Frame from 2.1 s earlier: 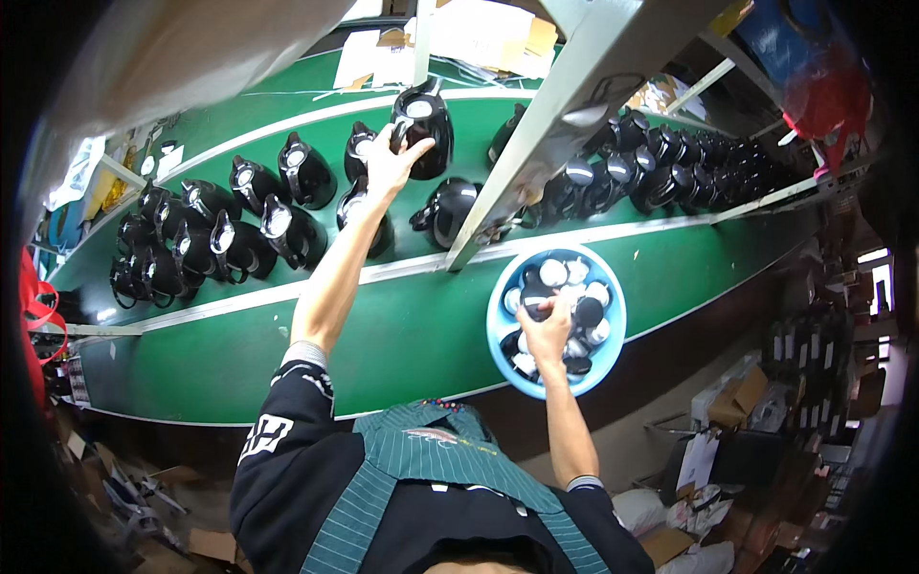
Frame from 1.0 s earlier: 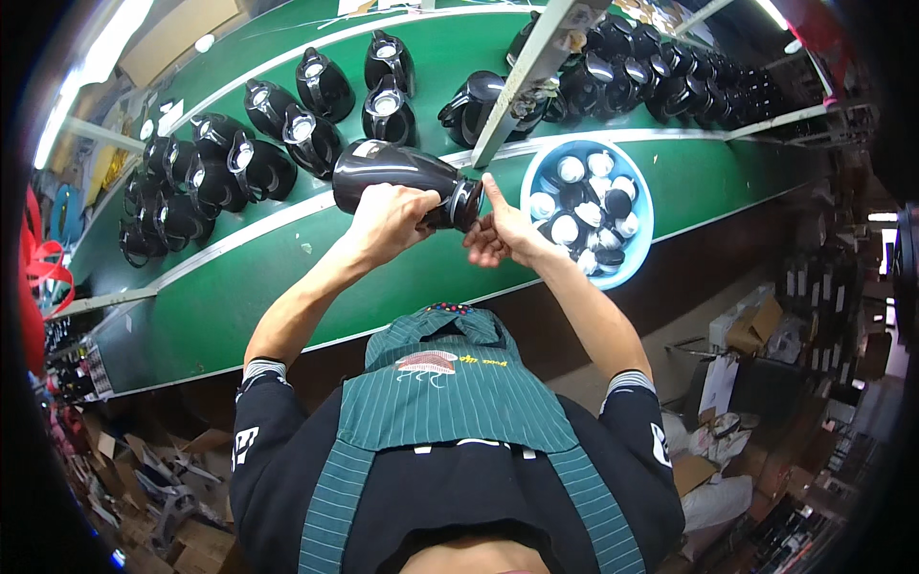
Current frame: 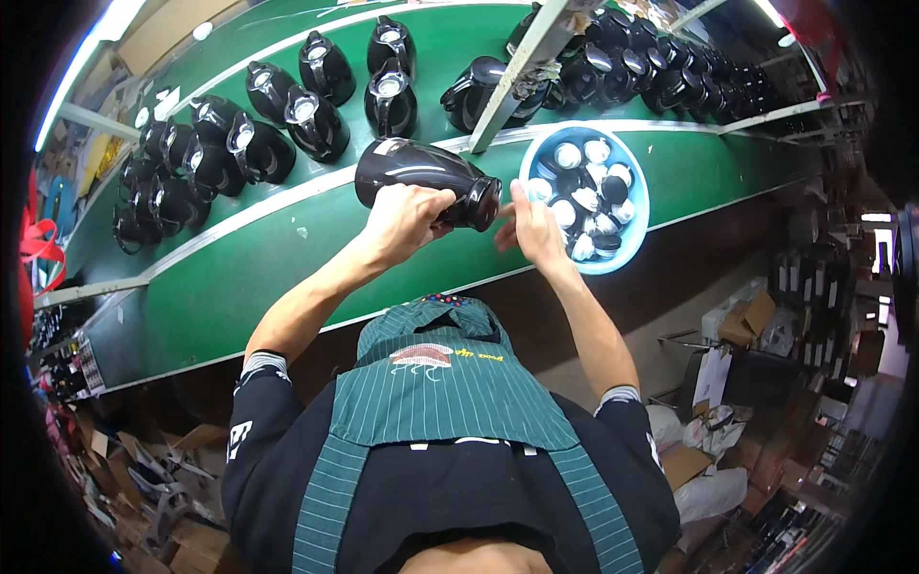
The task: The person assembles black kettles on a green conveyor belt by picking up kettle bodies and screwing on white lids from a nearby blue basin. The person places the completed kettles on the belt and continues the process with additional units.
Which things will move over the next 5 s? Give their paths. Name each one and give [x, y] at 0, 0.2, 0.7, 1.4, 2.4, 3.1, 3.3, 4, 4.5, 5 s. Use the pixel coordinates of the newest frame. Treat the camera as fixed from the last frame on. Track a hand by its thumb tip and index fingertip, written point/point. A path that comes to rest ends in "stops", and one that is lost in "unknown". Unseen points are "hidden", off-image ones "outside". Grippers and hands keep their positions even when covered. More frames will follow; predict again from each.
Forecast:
black kettle: [421, 179] [411, 193] [406, 124] [477, 25] [480, 42] stops
black kettle: [391, 102] [391, 102] [391, 102] [391, 102] [401, 186] [369, 177] [381, 174] [372, 108] stops
black kettle: [392, 47] [392, 47] [392, 47] [392, 47] [392, 47] [392, 47] [392, 47] [392, 47] [381, 57] [422, 68]
black and white kettle lid: [488, 204] [478, 218] [466, 141] [481, 3] [492, 22] stops
black and white kettle lid: hidden hidden hidden [554, 220] [424, 145] [428, 176] [446, 174] [363, 86] [370, 84] [370, 84]
left hand: [444, 229]/[437, 213] [440, 236]/[433, 223] [420, 173]/[415, 161] [471, 35]/[472, 40] [418, 202]/[398, 183] [407, 211]/[394, 192] [422, 214]/[408, 199] [378, 110]/[365, 122] [406, 73]/[392, 79] [424, 69]/[407, 71]
right hand: [502, 195]/[504, 205] [469, 245]/[482, 187] [528, 199]/[517, 195] [539, 214]/[547, 209] [420, 179]/[444, 169] [449, 203]/[455, 171] [431, 198]/[448, 156] [521, 196]/[529, 183] [522, 209]/[536, 177] [526, 163]/[544, 165]

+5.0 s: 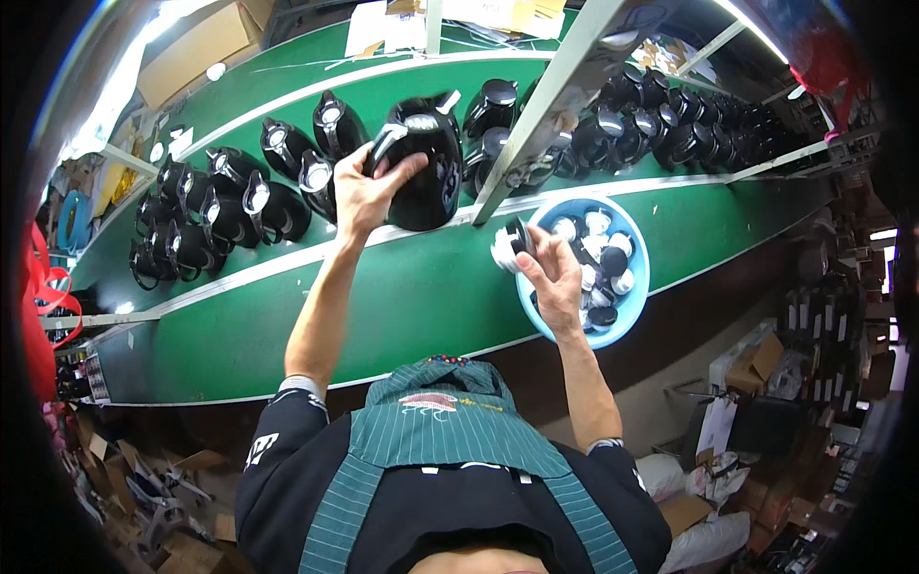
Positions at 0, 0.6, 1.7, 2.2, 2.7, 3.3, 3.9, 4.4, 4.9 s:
black kettle: [419, 162] [376, 295] [416, 274] [399, 86] [441, 108] [439, 122] stops
black kettle: [320, 187] [320, 187] [320, 187] [320, 187] [320, 187] [328, 183] [356, 279] [350, 302] [361, 308]
black and white kettle lid: [511, 245] [428, 321] [479, 317] [421, 57] [437, 81] [443, 97] stops
black and white kettle lid: hidden hidden hidden hidden hidden hidden [384, 254] [406, 290] [429, 285]
left hand: [423, 160]/[407, 160] [404, 328]/[389, 310] [437, 326]/[433, 323] [400, 118]/[381, 134] [445, 114]/[446, 125] [352, 194]/[347, 203] [380, 305]/[365, 301] [380, 325]/[370, 314] [394, 317]/[394, 302]
right hand: [521, 259]/[539, 257] [440, 317]/[448, 269] [474, 302]/[472, 298] [560, 257]/[570, 252] [543, 241]/[542, 231] [555, 232]/[551, 222] [376, 277]/[404, 246] [409, 317]/[410, 268] [423, 317]/[431, 262]

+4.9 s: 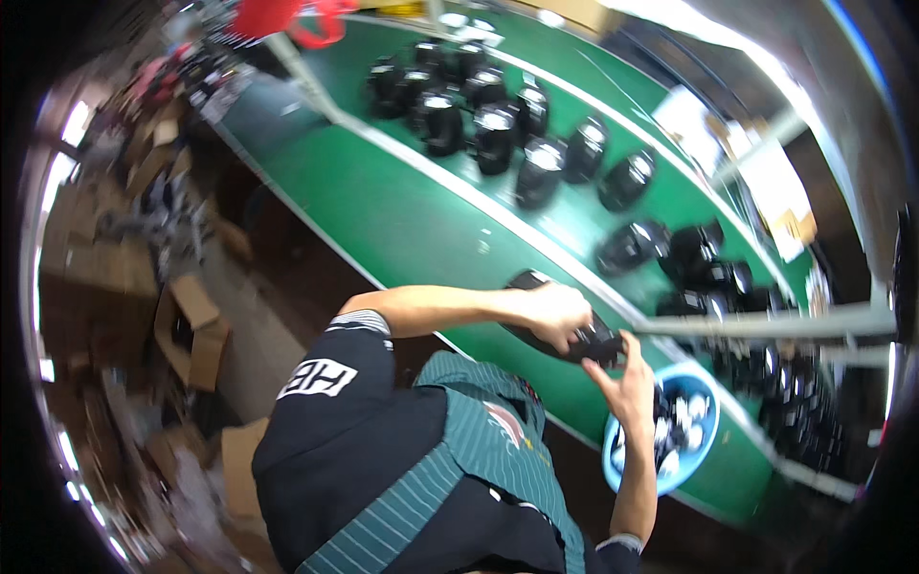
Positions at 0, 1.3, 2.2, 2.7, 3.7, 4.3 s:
black kettle: [557, 316] [477, 300] [453, 269] [540, 265] [603, 215] [622, 212]
black and white kettle lid: [609, 349] [541, 300] [521, 296] [574, 308] [605, 204] hidden
left hand: [563, 343]/[571, 333] [510, 310]/[517, 294] [501, 301]/[501, 292] [526, 307]/[522, 308] [583, 229]/[573, 218] [633, 177]/[625, 174]
right hand: [586, 365]/[622, 335] [531, 331]/[557, 270] [524, 319]/[545, 271] [579, 303]/[604, 297] [612, 414]/[634, 413] [634, 410]/[660, 416]

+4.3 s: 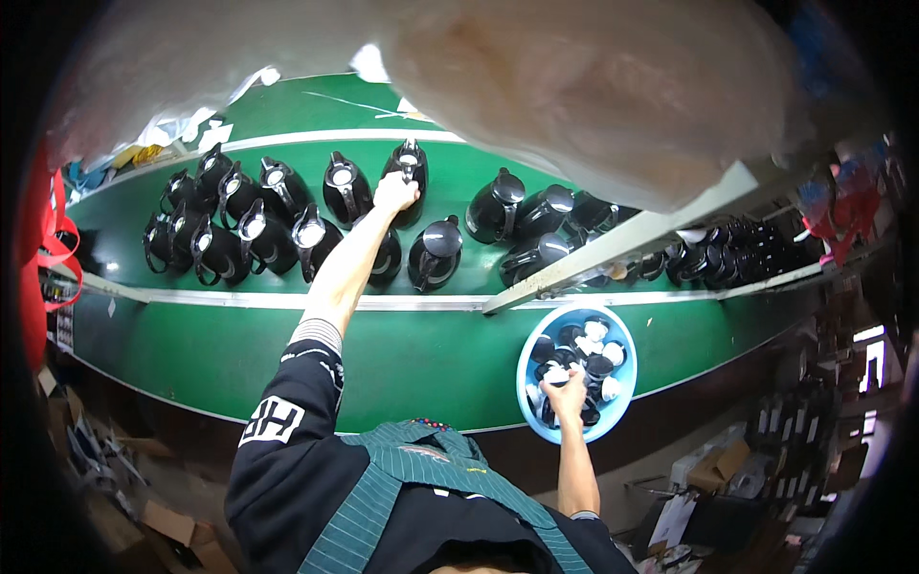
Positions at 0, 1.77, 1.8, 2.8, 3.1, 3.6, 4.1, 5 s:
black kettle: [404, 182] [418, 315] [419, 314] [447, 263] [434, 138] [478, 193] [469, 192] [469, 192]
black kettle: [316, 241] [316, 241] [316, 241] [316, 241] [316, 241] [316, 241] [341, 275] [308, 331]
black and white kettle lid: [557, 377] [456, 373] [456, 372] [484, 316] [443, 115] [486, 181] [478, 172] [478, 172]
black and white kettle lid: hidden hidden hidden hidden hidden hidden [501, 333] [372, 334]
left hand: [416, 187]/[408, 187] [416, 375]/[415, 374] [416, 378]/[416, 377] [423, 315]/[420, 316] [438, 150]/[421, 153] [460, 207]/[449, 192] [353, 298]/[334, 297] [340, 365]/[332, 361]
right hand: [542, 384]/[572, 373] [479, 348]/[447, 359] [485, 349]/[444, 362] [507, 333]/[492, 332] [527, 368]/[550, 346] [543, 378]/[552, 355] [484, 359]/[516, 319] [378, 363]/[373, 321]

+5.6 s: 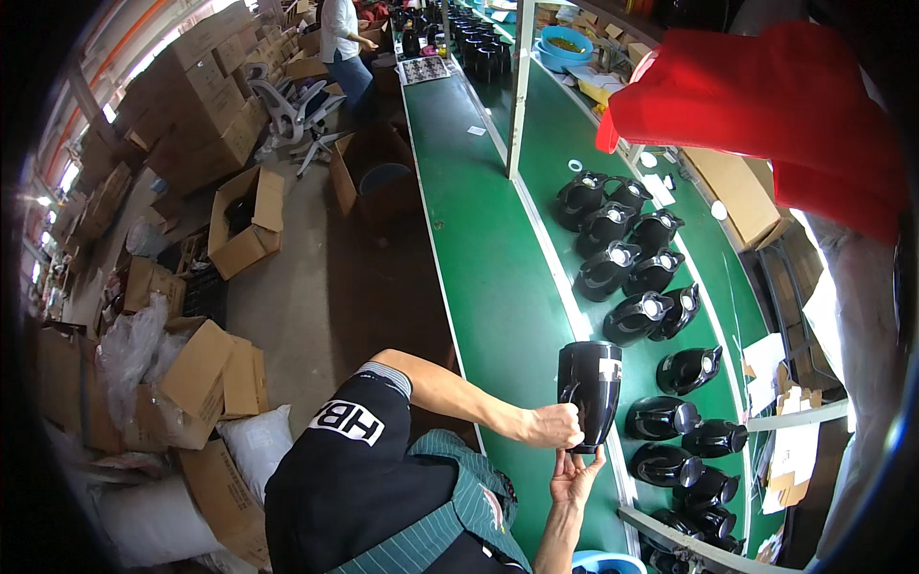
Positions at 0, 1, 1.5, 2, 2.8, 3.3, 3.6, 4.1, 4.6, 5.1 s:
black kettle: [589, 390] [665, 369] stops
black kettle: [689, 370] [689, 370] [726, 375] [649, 439] [608, 427] [628, 420] [621, 431] [597, 441] [547, 439] [600, 445]
black and white kettle lid: [583, 446] [683, 363] stops
black and white kettle lid: hidden hidden outside [651, 488] [621, 478] [616, 478] [612, 489] [601, 493] [551, 494] [606, 494]
left hand: [565, 440]/[563, 434] [667, 394]/[676, 368] [725, 391]/[718, 384] [614, 469]/[626, 459] [591, 447]/[599, 437] [597, 455]/[596, 456] [589, 468]/[589, 468] [575, 471]/[586, 461] [539, 457]/[556, 450] [573, 470]/[584, 459]
right hand: [605, 446]/[577, 438] [559, 568]/outside outside [646, 497]/[658, 490] [599, 481]/[629, 466] [628, 480]/[603, 473] [625, 487]/[599, 478] [580, 503]/[603, 484] [521, 504]/[515, 490] [591, 510]/[636, 501]

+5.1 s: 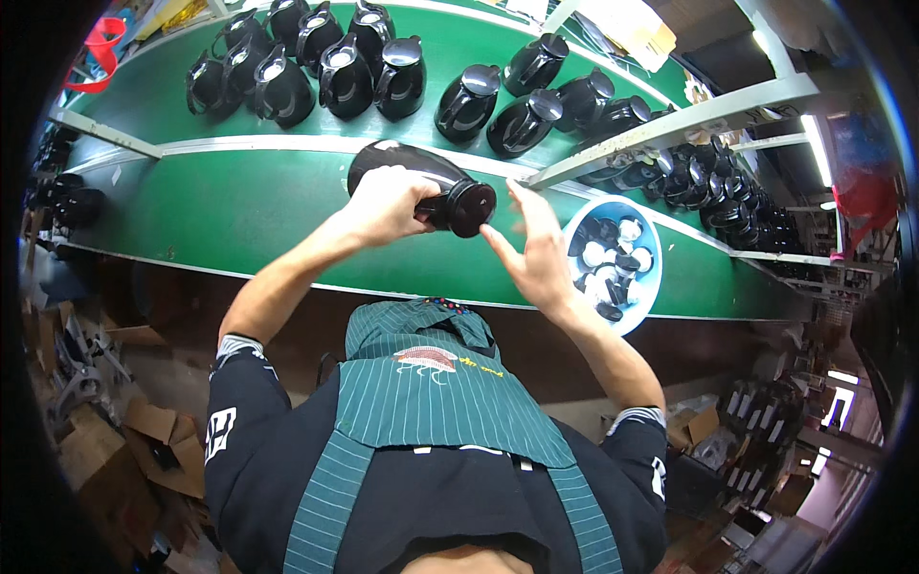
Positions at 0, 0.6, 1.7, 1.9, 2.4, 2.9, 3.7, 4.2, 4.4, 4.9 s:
black kettle: [414, 185] [409, 163] [448, 122] [470, 48] [478, 37] [478, 50] stops
black kettle: [346, 79] [346, 79] [346, 79] [346, 79] [346, 79] [346, 79] [337, 155] [339, 188] [325, 189] [333, 194]
blue plastic basin: [609, 267] [609, 267] [609, 267] [609, 267] [605, 269] [556, 259] [531, 254] stops
black and white kettle lid: [471, 208] [480, 198] [475, 195] [504, 99] [479, 16] [491, 26] stops
black and white kettle lid: hidden hidden hidden hidden hidden hidden [509, 281] [372, 180] [378, 197] [393, 220]
left hand: [430, 226]/[422, 209] [438, 215]/[438, 216] [428, 199]/[432, 193] [453, 106]/[454, 99] [485, 46]/[488, 49] [377, 77]/[346, 64] [338, 171]/[313, 176] [347, 218]/[338, 208] [341, 224]/[328, 215] [352, 239]/[347, 232]
right hand: [487, 231]/[511, 176] [474, 221]/[491, 173] [509, 181]/[454, 201] [543, 195]/[513, 193] [540, 280]/[552, 278] [471, 248]/[487, 251] [492, 294]/[511, 271] [345, 192]/[387, 180] [359, 219]/[395, 196] [377, 225]/[406, 212]

